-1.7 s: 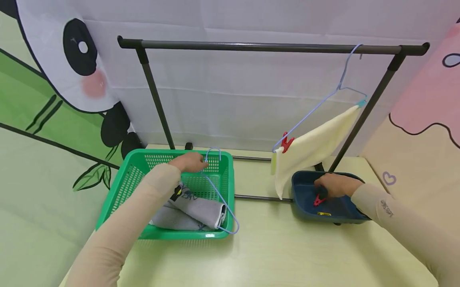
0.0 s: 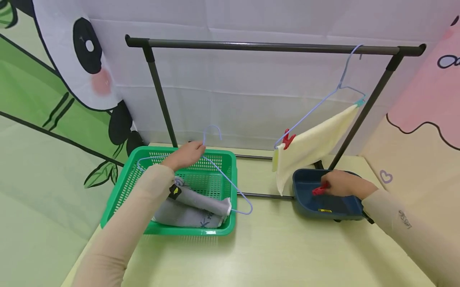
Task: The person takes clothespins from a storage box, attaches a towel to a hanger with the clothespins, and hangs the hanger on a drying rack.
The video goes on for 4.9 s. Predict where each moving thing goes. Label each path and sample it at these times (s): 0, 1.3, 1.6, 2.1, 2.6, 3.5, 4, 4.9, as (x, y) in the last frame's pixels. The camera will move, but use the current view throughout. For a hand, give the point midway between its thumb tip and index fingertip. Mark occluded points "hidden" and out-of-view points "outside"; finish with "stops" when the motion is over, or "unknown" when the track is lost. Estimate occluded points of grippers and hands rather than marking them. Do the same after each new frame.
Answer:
light blue wire hanger: (206, 158) (197, 140) stops
gray towel with printed characters: (193, 208) (192, 201) stops
red clothespin: (319, 191) (291, 189) (278, 189) (265, 186) (249, 184) (235, 182) stops
left hand: (198, 151) (186, 131) (187, 131) (189, 132) stops
right hand: (315, 191) (286, 190) (274, 191) (262, 189) (245, 187) (229, 184) stops

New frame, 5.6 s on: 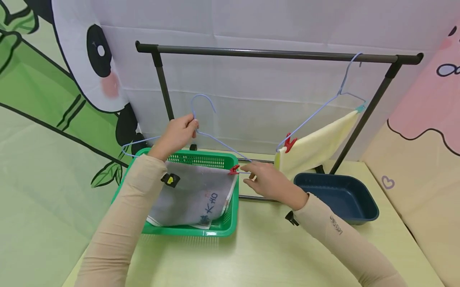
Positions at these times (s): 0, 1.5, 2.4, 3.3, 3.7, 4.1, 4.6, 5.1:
light blue wire hanger: (201, 132) (191, 120) stops
red clothespin: (234, 171) (232, 150) stops
left hand: (192, 126) (180, 111) (182, 113) stops
right hand: (236, 177) (294, 193) (318, 207) (317, 210) (317, 211) (316, 211) (311, 212) (311, 212)

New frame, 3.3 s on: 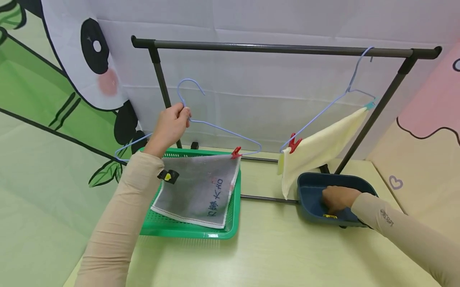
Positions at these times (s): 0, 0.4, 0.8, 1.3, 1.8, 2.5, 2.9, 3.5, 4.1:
light blue wire hanger: (194, 122) (193, 121) (193, 121) (193, 121) (193, 121) (193, 118) (191, 112) (195, 103) (199, 110)
gray towel with printed characters: (198, 190) (197, 190) (197, 189) (198, 190) (197, 190) (197, 189) (197, 185) (207, 174) (209, 176)
red clothespin: (236, 152) (235, 152) (235, 153) (235, 153) (235, 153) (235, 151) (236, 147) (245, 134) (247, 138)
yellow clothespin: (330, 216) (330, 216) (330, 215) (326, 215) (331, 215) (325, 212) (326, 209) (324, 197) (322, 191)
left hand: (184, 113) (183, 113) (183, 113) (183, 113) (183, 113) (182, 109) (181, 104) (184, 95) (188, 102)
right hand: (322, 212) (322, 213) (321, 213) (315, 214) (315, 214) (316, 210) (312, 205) (315, 200) (309, 194)

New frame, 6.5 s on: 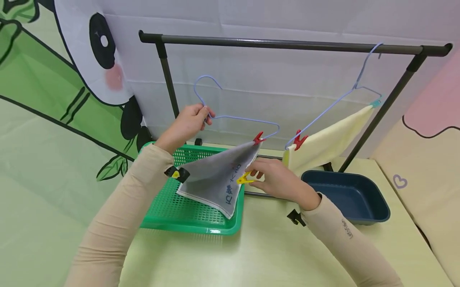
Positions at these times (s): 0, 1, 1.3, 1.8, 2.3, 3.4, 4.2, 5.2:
light blue wire hanger: (217, 117) (226, 126) (228, 127) (226, 128) (226, 127) (226, 126) (225, 126) (226, 120)
gray towel with printed characters: (216, 177) (215, 189) (215, 190) (214, 195) (213, 197) (214, 199) (217, 184) (221, 181)
yellow clothespin: (244, 179) (225, 180) (219, 179) (207, 181) (202, 181) (200, 181) (196, 178) (188, 167)
left hand: (206, 113) (216, 123) (218, 125) (216, 124) (216, 124) (216, 123) (216, 123) (219, 119)
right hand: (241, 180) (222, 181) (217, 180) (205, 181) (200, 182) (198, 181) (229, 146) (238, 126)

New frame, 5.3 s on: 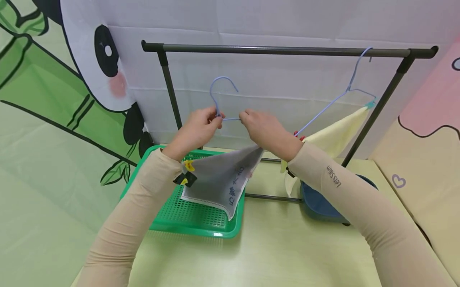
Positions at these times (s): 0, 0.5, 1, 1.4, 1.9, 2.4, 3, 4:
light blue wire hanger: (225, 120) (233, 102) (243, 93) (251, 86) (260, 74) (265, 81) (267, 87) (263, 87)
gray towel with printed characters: (221, 178) (230, 167) (238, 160) (246, 157) (253, 148) (256, 150) stops
red clothespin: hidden (272, 134) (282, 125) (289, 120) (297, 110) (301, 113) (303, 118) (291, 115)
yellow clothespin: (189, 166) (201, 151) (212, 143) (221, 137) (230, 127) (236, 130) (237, 135) (236, 135)
left hand: (217, 120) (213, 116) (213, 113) (214, 111) (222, 100) (229, 104) (231, 110) (228, 113)
right hand: (239, 125) (248, 109) (258, 99) (266, 93) (274, 82) (277, 87) (279, 94) (273, 95)

